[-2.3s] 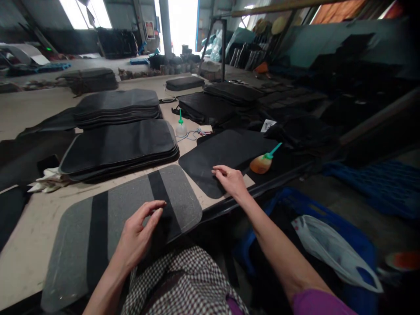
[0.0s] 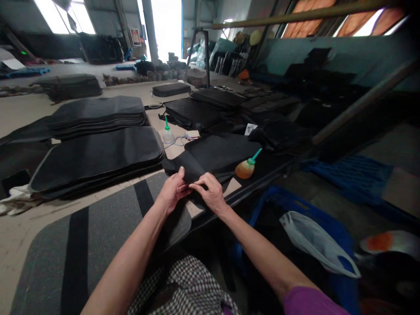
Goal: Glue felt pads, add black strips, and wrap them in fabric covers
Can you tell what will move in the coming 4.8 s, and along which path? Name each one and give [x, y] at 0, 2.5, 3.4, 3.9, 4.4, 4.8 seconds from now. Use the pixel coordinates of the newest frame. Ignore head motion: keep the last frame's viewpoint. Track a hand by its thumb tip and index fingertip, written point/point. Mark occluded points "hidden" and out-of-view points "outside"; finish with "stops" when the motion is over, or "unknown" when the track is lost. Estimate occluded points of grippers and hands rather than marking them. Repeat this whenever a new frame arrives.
black fabric cover sheet: [207, 159] [202, 175] [159, 191] [88, 242] [110, 243] [113, 242]
left hand: [185, 169]/[189, 174] [165, 177]/[169, 167] [63, 221]/[79, 196] outside [17, 302]/[10, 307] [22, 298]/[14, 302]
right hand: [191, 185]/[195, 187] [240, 141]/[216, 154] [229, 164]/[230, 163] [168, 204]/[177, 204] [174, 205]/[179, 206] [176, 205]/[181, 207]

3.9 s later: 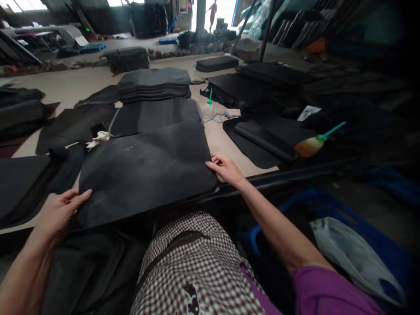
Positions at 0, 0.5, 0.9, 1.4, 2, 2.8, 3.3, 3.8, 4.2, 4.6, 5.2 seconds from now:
black fabric cover sheet: [150, 172] [159, 182] [160, 182] [168, 178] [168, 181] [166, 182] [160, 179] stops
left hand: [97, 193]/[90, 192] [108, 196]/[104, 199] [110, 195]/[106, 197] [110, 190]/[108, 193] [113, 194]/[107, 198] stops
right hand: [207, 163]/[214, 167] [209, 168]/[214, 170] stops

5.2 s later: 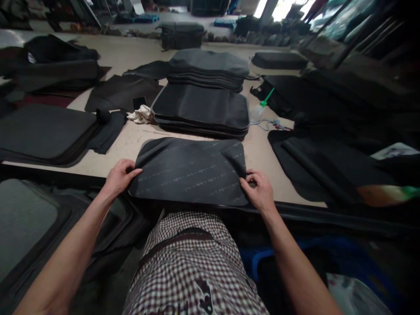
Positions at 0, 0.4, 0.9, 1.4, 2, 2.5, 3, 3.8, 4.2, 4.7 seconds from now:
left hand: [141, 170]/[135, 170] [141, 169]/[136, 156] [134, 163]/[139, 162] [175, 155]/[172, 140] [154, 164]/[149, 148] [173, 202]/[178, 197] stops
right hand: [242, 179]/[247, 183] [243, 178]/[242, 164] [241, 180]/[229, 171] [218, 159]/[223, 145] [234, 166]/[238, 154] [201, 203]/[196, 197] [200, 201]/[198, 198] [201, 202]/[198, 198] stops

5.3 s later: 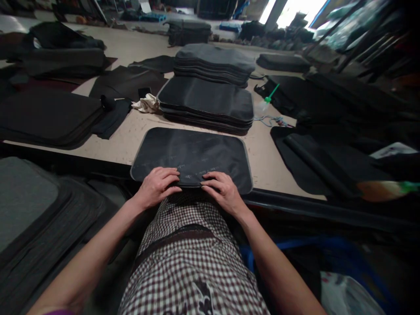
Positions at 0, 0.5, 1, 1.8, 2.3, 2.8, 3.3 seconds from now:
left hand: [179, 189]/[180, 181] [178, 188]/[180, 181] [177, 188]/[181, 181] [178, 185]/[181, 168] [173, 166]/[173, 152] [173, 167]/[173, 152] [181, 159]/[181, 144]
right hand: [205, 187]/[202, 184] [205, 187]/[202, 184] [206, 190]/[202, 184] [210, 170]/[212, 159] [203, 162]/[210, 151] [213, 162]/[219, 151] [214, 156]/[224, 142]

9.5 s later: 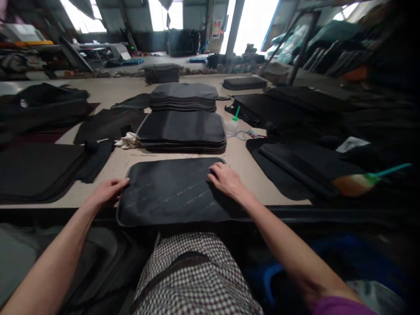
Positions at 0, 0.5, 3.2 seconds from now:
left hand: [131, 180]/[126, 188] [133, 184]/[124, 186] [135, 194]/[129, 195]
right hand: [209, 174]/[209, 170] [213, 165]/[217, 157] [222, 163]/[226, 165]

